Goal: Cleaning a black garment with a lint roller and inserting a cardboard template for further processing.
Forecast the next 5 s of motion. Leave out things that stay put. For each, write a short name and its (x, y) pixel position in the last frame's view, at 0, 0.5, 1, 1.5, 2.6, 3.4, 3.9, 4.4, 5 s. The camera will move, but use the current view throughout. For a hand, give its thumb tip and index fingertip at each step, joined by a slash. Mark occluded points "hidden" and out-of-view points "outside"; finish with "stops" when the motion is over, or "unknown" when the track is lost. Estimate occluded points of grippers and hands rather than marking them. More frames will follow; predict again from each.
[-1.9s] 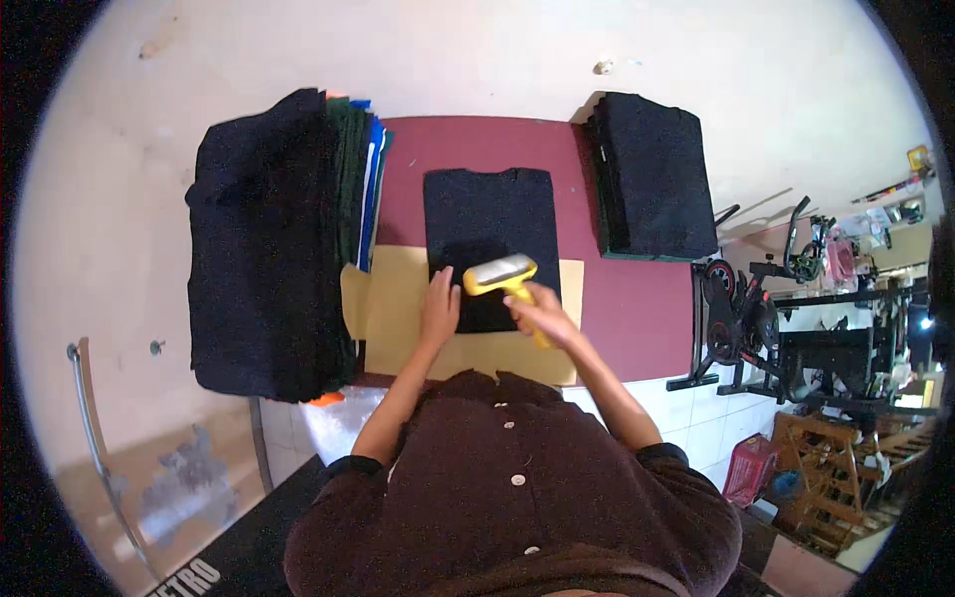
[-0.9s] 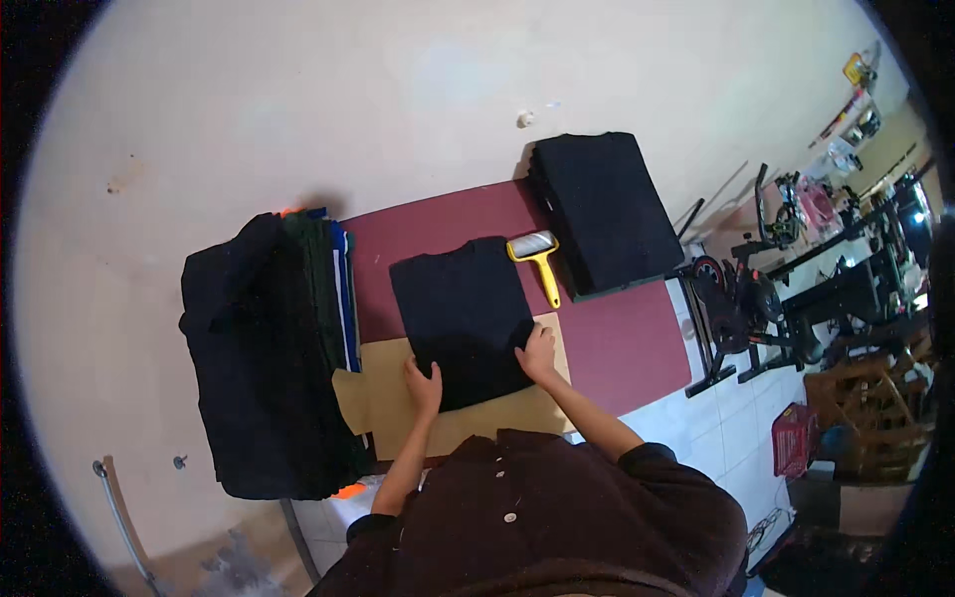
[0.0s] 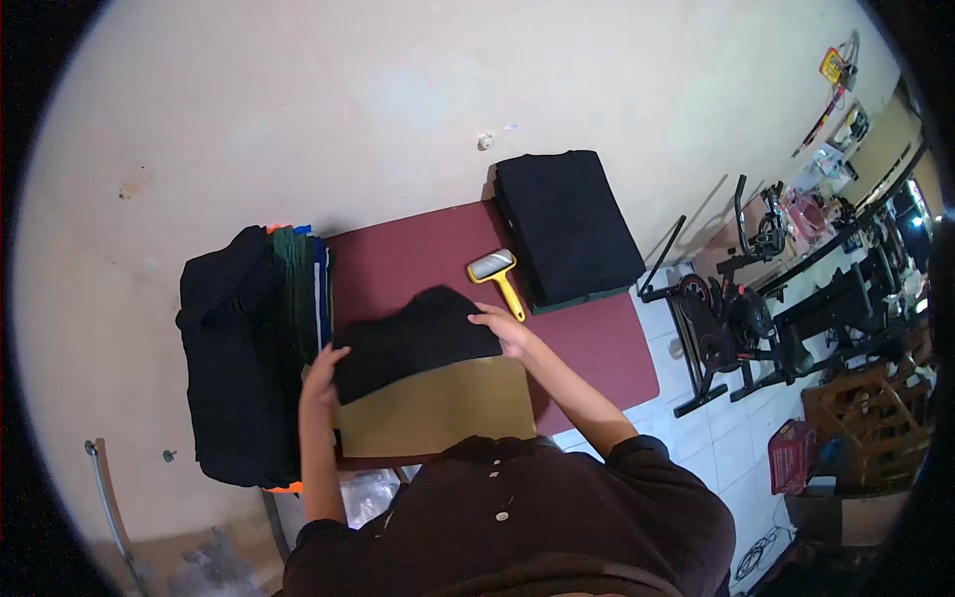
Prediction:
folded black T-shirt: (418, 340) (556, 224) (573, 221) (571, 220) (561, 217) stops
black T-shirt: (231, 355) (231, 355) (231, 355) (231, 355) (231, 355) (238, 374) (221, 358) (232, 443) (377, 277)
tan cardboard template: (433, 400) (433, 400) (433, 400) (433, 400) (433, 400) (430, 387) (326, 405) stops
left hand: (349, 347)/(349, 338) (465, 215)/(468, 209) (534, 240)/(525, 234) (537, 262)/(525, 278) (465, 385)/(446, 381) (285, 459)/(279, 447) (192, 463)/(190, 450) unknown
right hand: (472, 317)/(463, 310) (624, 173)/(610, 173) (629, 227)/(617, 222) (624, 236)/(629, 247) (542, 383)/(535, 359) (486, 377)/(489, 349) (236, 310)/(235, 319) (309, 213)/(304, 219) (602, 189)/(580, 177)

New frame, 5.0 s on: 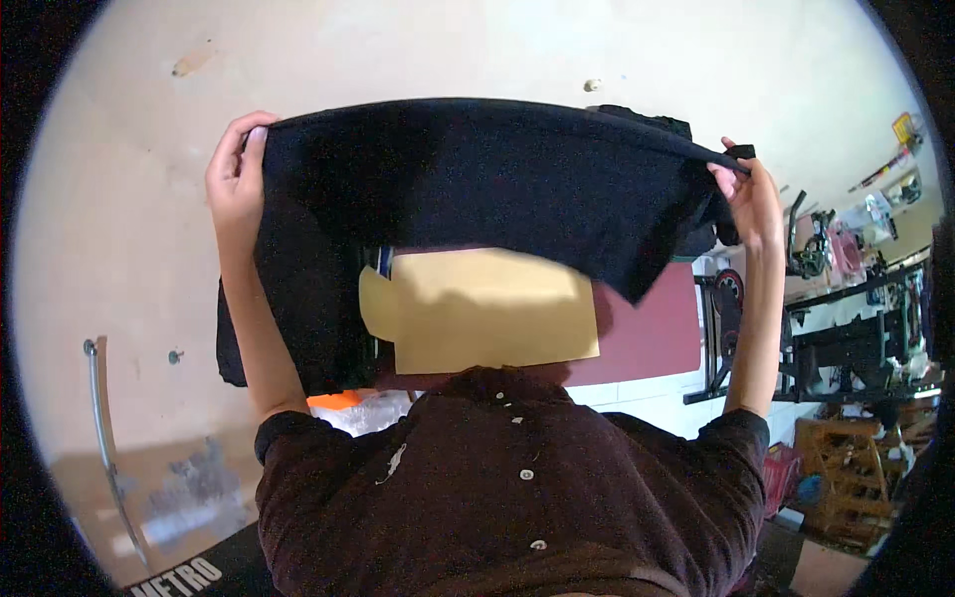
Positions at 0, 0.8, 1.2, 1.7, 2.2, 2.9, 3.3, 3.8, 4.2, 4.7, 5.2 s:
black T-shirt: (492, 179) (515, 297) (517, 299) (505, 293) (501, 299) (485, 257) (515, 135) (543, 165) (540, 73) (543, 272) (533, 271)
left hand: (264, 136)/(277, 128) (402, 357)/(402, 354) (456, 325)/(456, 314) (503, 316)/(502, 314) (495, 354)/(477, 349) (215, 256)/(222, 237) (118, 239)/(115, 212) (304, 55)/(315, 56) (186, 86)/(203, 73) (379, 339)/(377, 334) (412, 365)/(408, 371)
right hand: (744, 162)/(723, 144) (612, 367)/(612, 362) (616, 283)/(629, 268) (509, 358)/(505, 347) (593, 259)/(615, 265) (747, 198)/(740, 193) (915, 229)/(907, 208) (821, 125)/(811, 121) (898, 183)/(886, 164) (723, 365)/(717, 367) (675, 348)/(665, 353)

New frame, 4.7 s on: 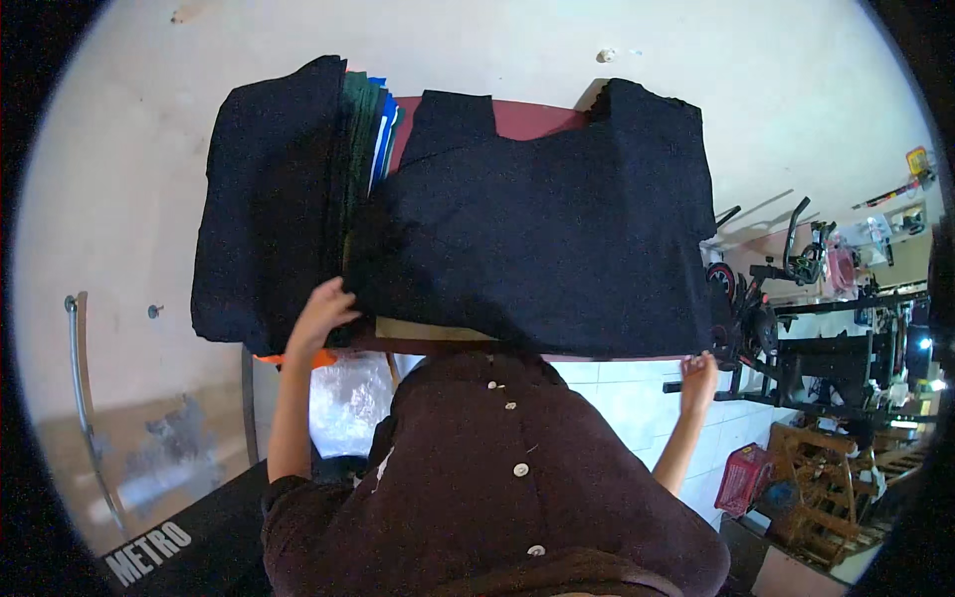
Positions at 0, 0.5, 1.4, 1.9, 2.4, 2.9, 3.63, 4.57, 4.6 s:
black T-shirt: (530, 239) (518, 238) (534, 234) (519, 251) (517, 257) (514, 266) stops
left hand: (352, 296)/(351, 291) (387, 326)/(384, 332) (368, 310)/(368, 304) (370, 339)/(360, 336) (411, 315)/(393, 300) (391, 372)/(389, 360) (411, 267)/(400, 245) (399, 220)/(395, 197) (400, 219)/(396, 196)
right hand: (709, 355)/(702, 357) (660, 332)/(650, 336) (694, 316)/(694, 311) (647, 354)/(648, 355) (618, 323)/(633, 304) (618, 327)/(636, 311) (575, 282)/(589, 261) (583, 161)/(585, 164) (585, 163)/(587, 165)

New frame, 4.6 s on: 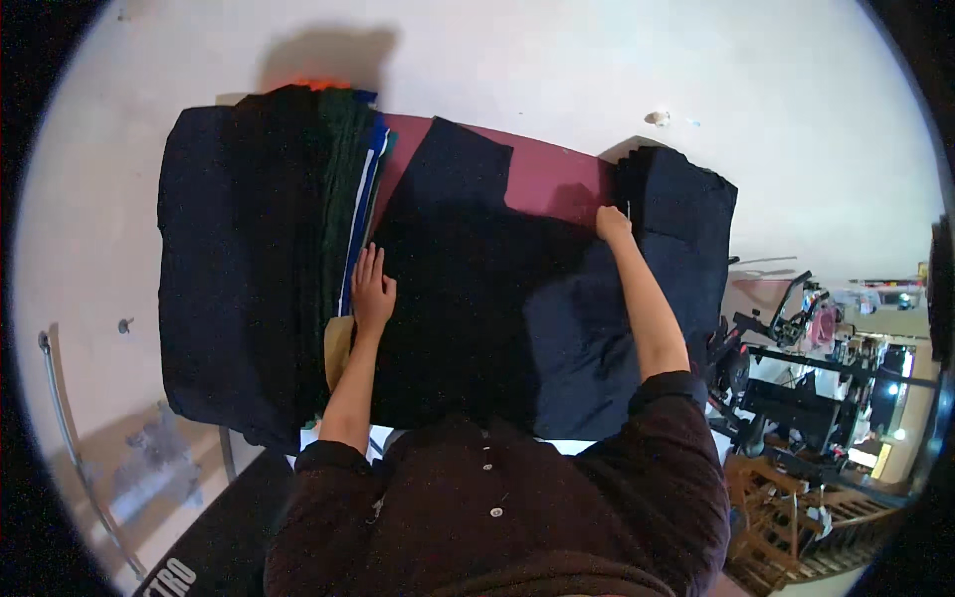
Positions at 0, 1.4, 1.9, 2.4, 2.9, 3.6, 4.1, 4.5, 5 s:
yellow lint roller: hidden (566, 200) (573, 214) (586, 236) (560, 252) (545, 261) (376, 385) (453, 399) (594, 425)
right hand: (599, 221)/(601, 221) (580, 215)/(585, 210) (580, 230)/(587, 228) (587, 249)/(596, 242) (572, 266)/(583, 259) (544, 284)/(552, 276) (386, 396)/(394, 382) (467, 412)/(473, 397) (604, 439)/(611, 427)

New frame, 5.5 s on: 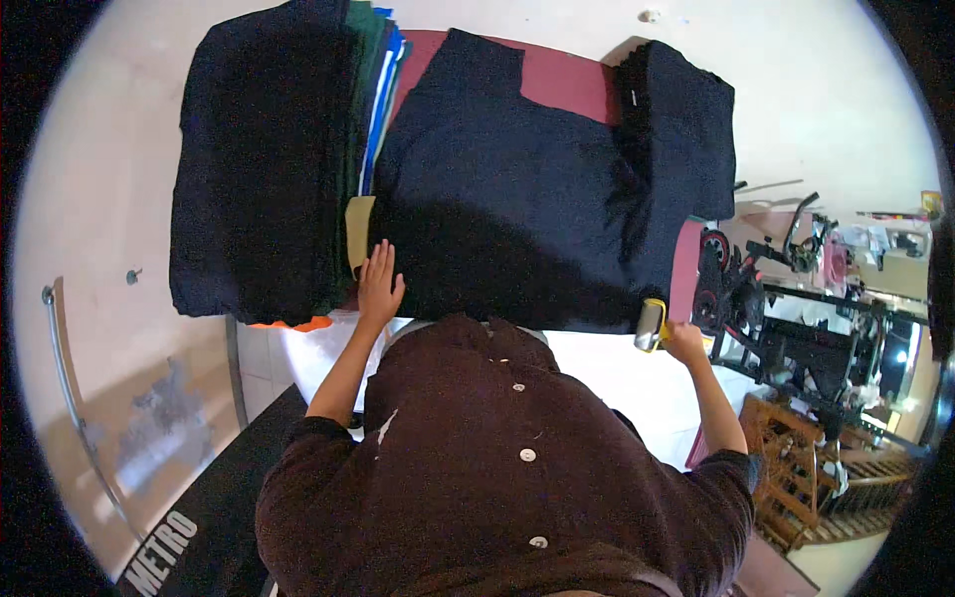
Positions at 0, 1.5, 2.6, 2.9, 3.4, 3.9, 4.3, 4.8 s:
yellow lint roller: (654, 327) (573, 269) (419, 208) (394, 207) (525, 221) (623, 246) (531, 198) (405, 171)
left hand: (399, 275)/(391, 245) (406, 244)/(403, 216) (388, 272)/(387, 255) (391, 265)/(392, 250) (404, 204)/(392, 182) (400, 202)/(384, 181) (416, 224)/(398, 200) (401, 238)/(389, 211)
right hand: (663, 338)/(669, 325) (577, 272)/(590, 269) (423, 209)/(441, 207) (396, 206)/(417, 204) (528, 222)/(544, 220) (627, 246)/(640, 248) (537, 198)/(552, 200) (412, 170)/(433, 168)

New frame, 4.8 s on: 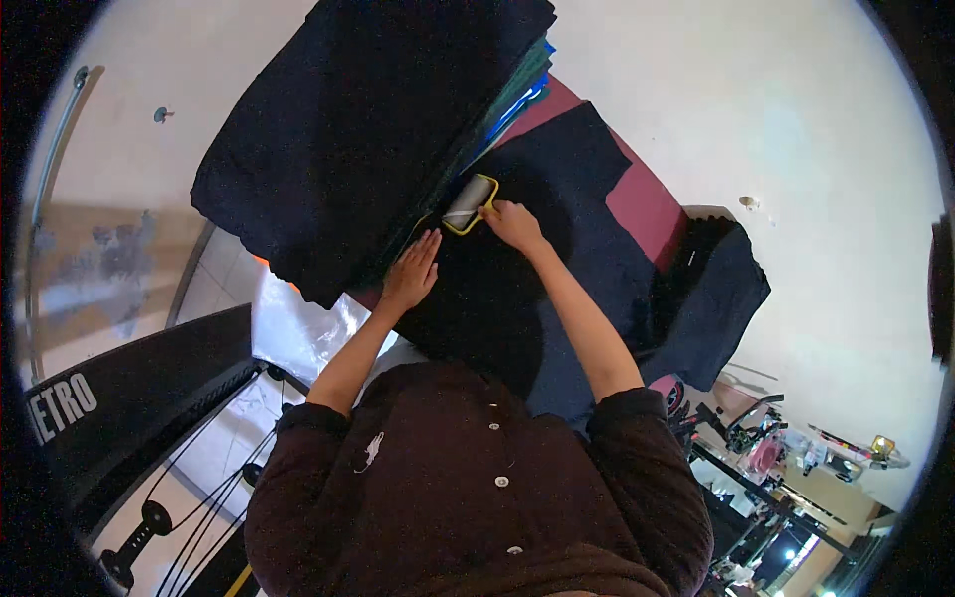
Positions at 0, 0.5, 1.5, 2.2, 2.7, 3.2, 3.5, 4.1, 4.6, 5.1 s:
yellow lint roller: (475, 206) (587, 296) (535, 208) (585, 242) (642, 299) (593, 215) (523, 169) (619, 248) (653, 285) (490, 201)
right hand: (483, 210)/(499, 218) (592, 297)/(604, 304) (538, 207)/(557, 212) (588, 239)/(606, 242) (642, 295)/(655, 294) (598, 214)/(609, 218) (526, 165)/(541, 174) (621, 243)/(634, 246) (654, 280)/(660, 273) (490, 203)/(506, 209)

